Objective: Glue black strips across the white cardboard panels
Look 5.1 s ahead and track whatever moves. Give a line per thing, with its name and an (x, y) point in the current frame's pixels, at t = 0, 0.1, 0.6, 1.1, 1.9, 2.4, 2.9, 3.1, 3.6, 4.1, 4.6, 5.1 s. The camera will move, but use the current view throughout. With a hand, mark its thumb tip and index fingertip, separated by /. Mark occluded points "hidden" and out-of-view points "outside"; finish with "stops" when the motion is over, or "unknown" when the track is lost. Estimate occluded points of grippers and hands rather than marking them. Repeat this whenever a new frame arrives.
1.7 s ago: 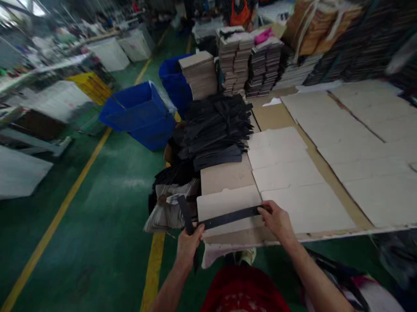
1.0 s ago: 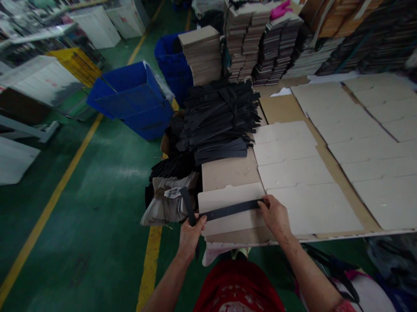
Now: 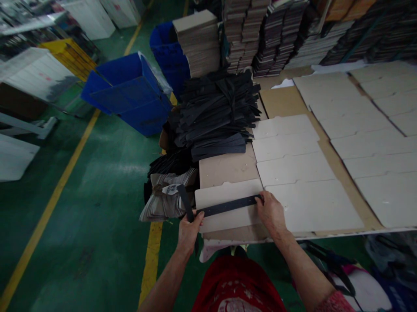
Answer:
black strip: (188, 209) (188, 209) (191, 217) (194, 205) (196, 203) (196, 201) (217, 207) (217, 203) (216, 198) (218, 205) (280, 242) (314, 216)
left hand: (204, 212)/(200, 213) (204, 212)/(200, 213) (205, 221)/(203, 223) (204, 211)/(201, 214) (205, 212)/(201, 213) (205, 213)/(199, 210) (212, 215)/(214, 211) (216, 210)/(212, 209) (217, 209)/(212, 210) (215, 209)/(212, 210) (294, 255)/(290, 262) (285, 220)/(279, 225)
right hand: (259, 198)/(258, 196) (259, 198)/(259, 196) (258, 199)/(256, 198) (257, 199)/(257, 198) (257, 201)/(256, 199) (259, 201)/(256, 199) (251, 199)/(255, 199) (250, 199)/(254, 199) (249, 199)/(251, 197) (250, 206)/(248, 204) (311, 214)/(306, 219) (353, 216)/(354, 223)

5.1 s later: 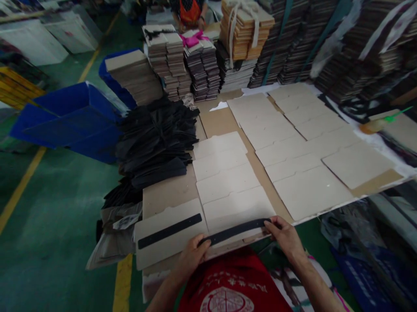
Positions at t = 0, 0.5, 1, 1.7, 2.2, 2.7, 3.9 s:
black strip: (238, 229) (237, 216) (237, 215) (239, 213) stops
left hand: (211, 241)/(210, 246) (213, 227)/(211, 230) (215, 225)/(213, 228) (215, 222)/(214, 225) (215, 224)/(215, 226) (215, 229)/(216, 229) (217, 228)/(223, 224)
right hand: (266, 222)/(269, 227) (264, 205)/(266, 205) (265, 203)/(267, 203) (265, 202)/(267, 202) (265, 203)/(269, 203) (265, 205)/(268, 204) (264, 206)/(263, 203)

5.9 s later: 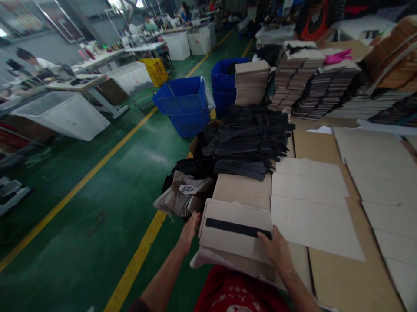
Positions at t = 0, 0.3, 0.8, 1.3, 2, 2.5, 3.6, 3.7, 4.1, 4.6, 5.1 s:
black strip: (238, 229) (239, 226) (234, 238) (238, 235) stops
white cardboard panel: (236, 230) (238, 228) (234, 240) (238, 237) stops
black strip: hidden hidden hidden hidden (238, 195) (311, 233) (310, 218) (310, 218) (310, 219) (316, 220) (311, 221)
right hand: (261, 229)/(266, 227) (262, 230)/(270, 224) (261, 240)/(269, 230) (256, 178)/(257, 173) (257, 199)/(255, 203) (350, 240)/(347, 242) (347, 225)/(348, 227) (347, 225)/(348, 227) (348, 226)/(348, 226) (348, 229)/(345, 228) (348, 229)/(346, 229)

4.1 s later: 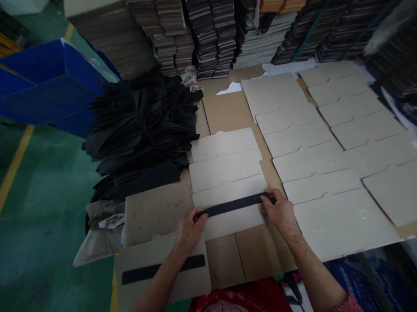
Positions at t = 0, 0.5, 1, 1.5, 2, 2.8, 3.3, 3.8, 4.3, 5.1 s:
white cardboard panel: (232, 206) (232, 206) (232, 206) (232, 206) (232, 206) (236, 208) (249, 241) (166, 284) (169, 267) (162, 265)
black strip: (233, 205) (237, 206) (235, 207) (235, 207) (237, 205) (237, 206) (246, 242) (168, 280) (170, 267) (163, 268)
left hand: (205, 214)/(204, 215) (206, 225)/(208, 226) (204, 218)/(204, 218) (204, 218)/(204, 218) (206, 221)/(214, 217) (210, 216)/(209, 217) (205, 243)/(179, 203) outside/(133, 298) (135, 298)/(123, 287) (92, 292)/(124, 257)

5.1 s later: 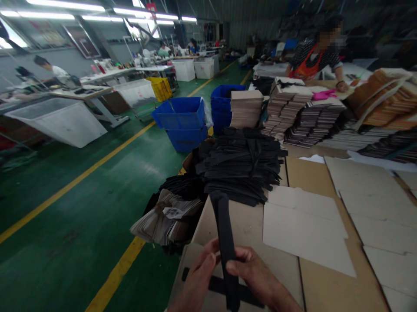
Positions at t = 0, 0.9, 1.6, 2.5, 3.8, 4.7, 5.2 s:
bunch of black strips: (226, 245) (274, 259) (266, 210) (262, 210) (267, 213) (276, 217) (275, 216)
black strip: hidden (306, 270) (313, 227) (310, 227) stops
left hand: (213, 253)/(222, 244) (292, 283)/(288, 288) (277, 223)/(273, 220) (269, 220)/(266, 219) (270, 222)/(265, 217) (269, 223)/(270, 220) (277, 223)/(270, 220)
right hand: (225, 265)/(217, 260) (326, 261)/(334, 274) (339, 240)/(338, 241) (338, 240)/(338, 240) (337, 241)/(339, 243) (337, 241)/(332, 240) (329, 236)/(334, 240)

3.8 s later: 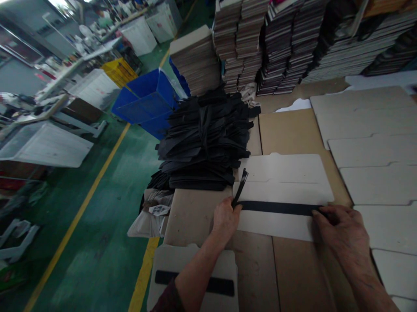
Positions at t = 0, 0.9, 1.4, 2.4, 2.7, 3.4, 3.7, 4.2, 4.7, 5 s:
white cardboard panel: (283, 210) (283, 210) (279, 207) (288, 236) outside (182, 307) (184, 303) stops
white cardboard panel: (281, 168) (281, 168) (281, 168) (281, 168) (281, 168) (281, 168) (281, 168) (276, 176) (276, 242) (282, 245)
bunch of black strips: (237, 196) (247, 199) (247, 196) (235, 199) (149, 215) (146, 249) (149, 241) (250, 188) (237, 249) (234, 280)
black strip: (279, 208) (276, 206) (279, 205) (287, 234) outside (187, 301) (192, 301) stops
left hand: (239, 206)/(236, 201) (239, 208)/(241, 203) (249, 204)/(242, 202) (245, 221)/(233, 208) (159, 221)/(163, 223) (147, 258)/(151, 255) (152, 243)/(154, 242) (241, 203)/(240, 185) (231, 263)/(233, 250) (242, 275)/(259, 290)
right hand: (317, 212)/(321, 212) (317, 212)/(314, 209) (308, 207)/(315, 211) (320, 240)/(321, 228) outside (223, 297)/(232, 277) (278, 243)/(287, 229) (308, 172)/(315, 167) (314, 263)/(321, 241) (295, 280)/(284, 277)

